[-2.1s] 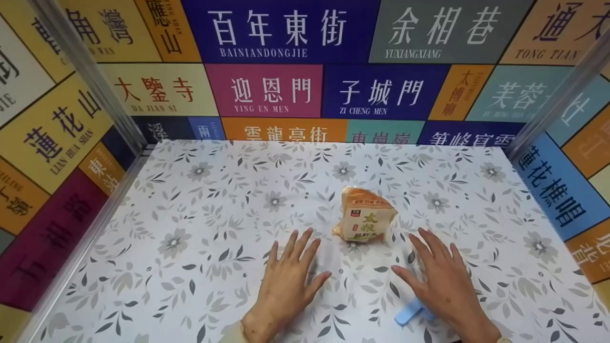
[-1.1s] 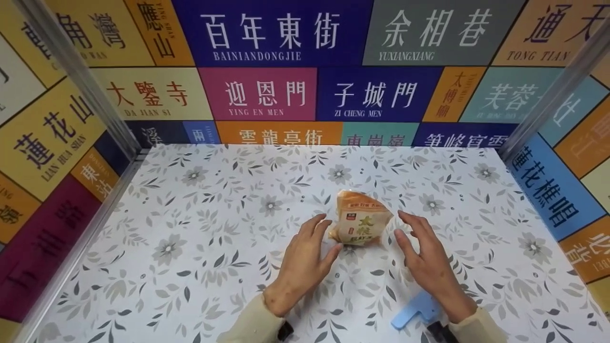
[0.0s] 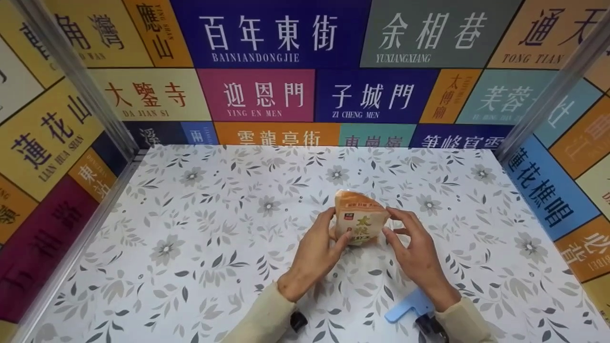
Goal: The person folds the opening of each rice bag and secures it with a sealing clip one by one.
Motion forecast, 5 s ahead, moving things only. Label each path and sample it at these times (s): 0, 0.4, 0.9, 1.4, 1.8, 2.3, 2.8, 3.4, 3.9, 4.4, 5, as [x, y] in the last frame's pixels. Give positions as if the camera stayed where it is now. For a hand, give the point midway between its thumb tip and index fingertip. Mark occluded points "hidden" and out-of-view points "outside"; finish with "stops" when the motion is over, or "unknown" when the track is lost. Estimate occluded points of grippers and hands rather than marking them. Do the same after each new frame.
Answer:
left hand: [351, 215] [351, 209] [356, 208] [363, 205] [367, 202] [371, 199] stops

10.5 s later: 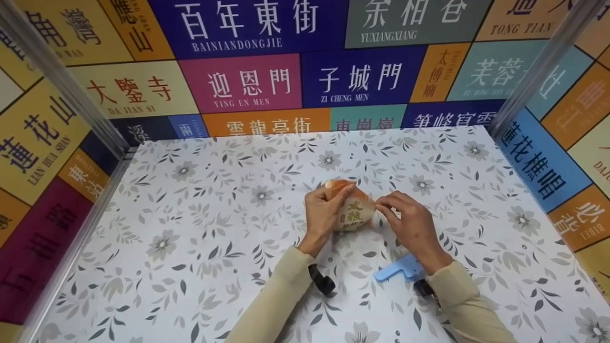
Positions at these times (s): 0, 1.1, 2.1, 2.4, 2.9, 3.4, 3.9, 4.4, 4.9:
light blue sealing clip: [403, 266] [403, 266] [403, 266] [401, 264] [400, 262] [398, 258] [400, 250] stops
left hand: [358, 183] [358, 180] [350, 192] [350, 192] [352, 191] [349, 192] [352, 192] [351, 192] [356, 187]
right hand: [381, 201] [381, 206] [397, 253] [400, 260] [403, 263] [401, 254] [405, 242] [408, 235] [409, 241]

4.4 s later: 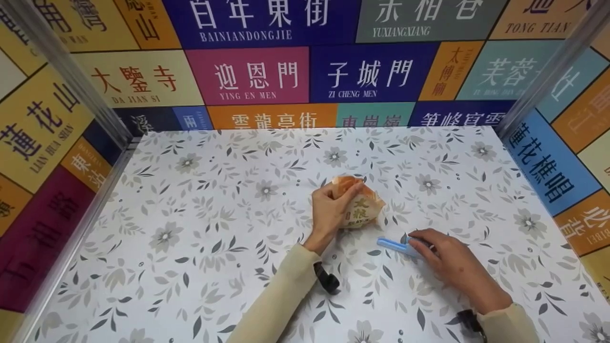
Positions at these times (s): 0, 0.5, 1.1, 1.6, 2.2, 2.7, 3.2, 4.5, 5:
light blue sealing clip: [408, 250] [410, 249] [413, 241] [414, 240] [415, 234] [420, 229] [417, 229] [409, 222] [407, 222]
right hand: [414, 234] [414, 240] [423, 234] [425, 236] [426, 228] [431, 225] [427, 220] [421, 213] [418, 212]

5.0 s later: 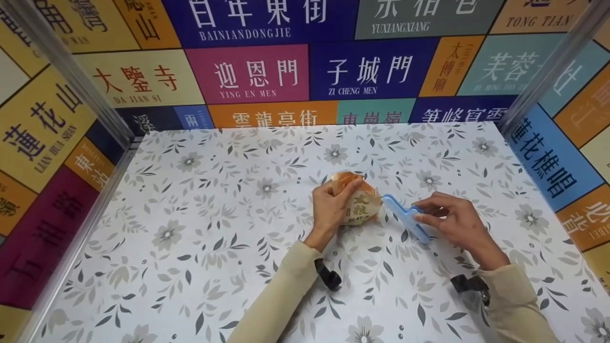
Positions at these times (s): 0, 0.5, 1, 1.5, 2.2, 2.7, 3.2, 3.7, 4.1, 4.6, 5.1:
light blue sealing clip: [407, 218] [405, 216] [411, 209] [411, 205] [407, 215] [405, 217] [403, 217] [399, 218] [406, 214] [404, 214] [400, 211]

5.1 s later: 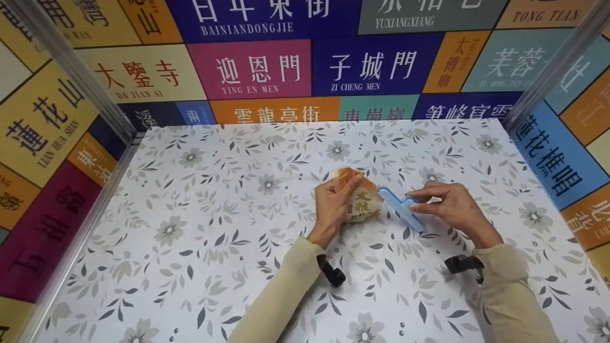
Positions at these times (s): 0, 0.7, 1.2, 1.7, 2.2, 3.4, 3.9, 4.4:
light blue sealing clip: [402, 209] [403, 206] [401, 208] [398, 206] [395, 205] [390, 201] stops
right hand: [413, 197] [411, 198] [411, 197] [410, 196] [407, 195] [403, 191] stops

